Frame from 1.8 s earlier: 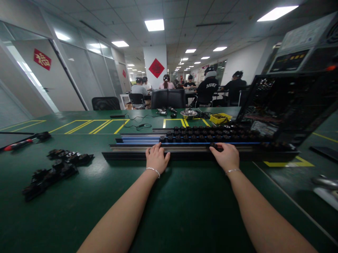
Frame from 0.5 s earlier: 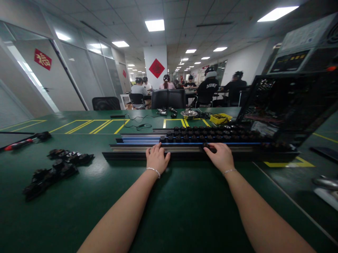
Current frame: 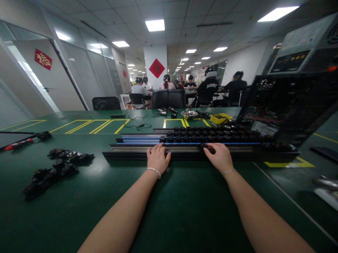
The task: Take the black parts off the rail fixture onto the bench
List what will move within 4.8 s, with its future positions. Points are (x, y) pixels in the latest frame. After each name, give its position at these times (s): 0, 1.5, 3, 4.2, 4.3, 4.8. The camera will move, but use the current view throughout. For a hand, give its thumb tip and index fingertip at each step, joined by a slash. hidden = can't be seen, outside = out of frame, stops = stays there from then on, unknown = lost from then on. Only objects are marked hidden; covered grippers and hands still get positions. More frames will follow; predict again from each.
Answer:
black plastic clip part: (205, 148) (196, 147) (186, 147) (182, 147) (182, 147) (179, 146)
left hand: (169, 153)/(168, 150) (171, 154)/(170, 148) (174, 158)/(173, 145) (176, 163)/(181, 149) stops
right hand: (205, 148)/(206, 146) (201, 152)/(199, 151) (192, 156)/(189, 152) (188, 160)/(184, 151) (187, 161)/(184, 151) (186, 163)/(182, 150)

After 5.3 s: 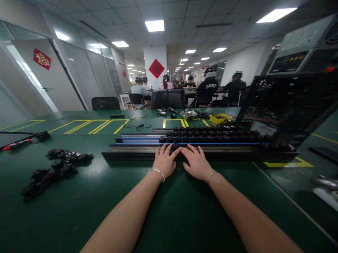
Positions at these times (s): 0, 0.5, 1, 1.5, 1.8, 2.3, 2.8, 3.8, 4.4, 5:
black plastic clip part: (176, 146) (175, 146) (173, 147) (171, 147) (169, 147) (166, 146) (163, 147) (158, 147) (152, 146) (152, 147)
left hand: (174, 162)/(181, 148) (174, 163)/(180, 149) (177, 161)/(177, 148) (175, 162)/(177, 148) (174, 161)/(175, 148) (171, 160)/(171, 149) (169, 159)/(168, 150) (165, 157)/(162, 150) (161, 156)/(156, 149) (160, 161)/(156, 147)
right hand: (185, 163)/(180, 150) (190, 159)/(187, 147) (191, 159)/(187, 149) unknown

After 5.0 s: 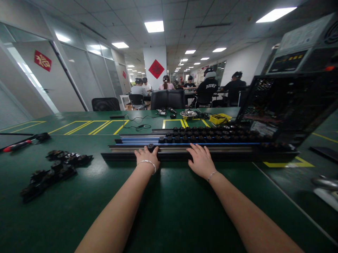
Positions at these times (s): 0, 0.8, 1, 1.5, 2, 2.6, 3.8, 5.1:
black plastic clip part: (151, 148) (147, 147) (146, 147) (143, 148) (141, 147) (137, 147) (132, 147) (125, 147)
left hand: (159, 161)/(156, 148) (156, 159)/(152, 147) (155, 158)/(150, 147) (154, 157)/(149, 147) (152, 156)/(146, 146) (148, 154)/(143, 146) (145, 151)/(138, 146) (138, 148)/(132, 147)

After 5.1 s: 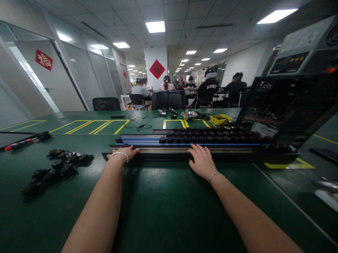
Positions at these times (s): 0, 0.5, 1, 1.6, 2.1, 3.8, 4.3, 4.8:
black plastic clip part: (126, 146) hidden hidden (115, 146) (112, 147) hidden hidden (91, 158)

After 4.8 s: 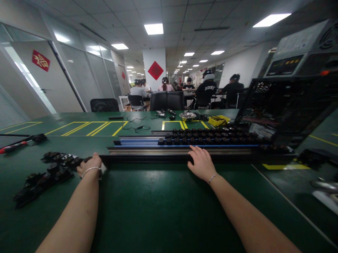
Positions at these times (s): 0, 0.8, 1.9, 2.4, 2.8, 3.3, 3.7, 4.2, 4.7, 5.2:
black plastic clip part: hidden (267, 150) (264, 150) (266, 150) (262, 151) (256, 151) (253, 150) (249, 150) (247, 150) (244, 150)
left hand: (95, 151)/(96, 154) (137, 147)/(136, 141) (154, 159)/(152, 157) stops
right hand: (190, 161)/(187, 155) (207, 150)/(207, 144) (249, 149)/(274, 147) (254, 150)/(270, 148) (255, 149)/(262, 148) (250, 150)/(255, 150) (248, 150)/(252, 149) (242, 149)/(248, 150) (239, 150)/(245, 151) (237, 148)/(241, 150)

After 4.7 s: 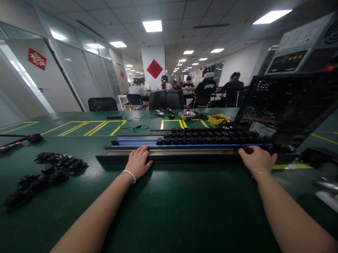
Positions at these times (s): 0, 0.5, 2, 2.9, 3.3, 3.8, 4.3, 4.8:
black plastic clip part: (248, 150) (246, 150) (234, 149) (227, 149) (226, 149) (223, 149) (222, 149) (220, 150)
right hand: (240, 149)/(246, 151) (238, 147)/(242, 150) (226, 149)/(232, 149) (219, 149)/(225, 149) (218, 149)/(224, 150) (215, 149)/(221, 150) (215, 149)/(220, 150) (213, 150)/(218, 150)

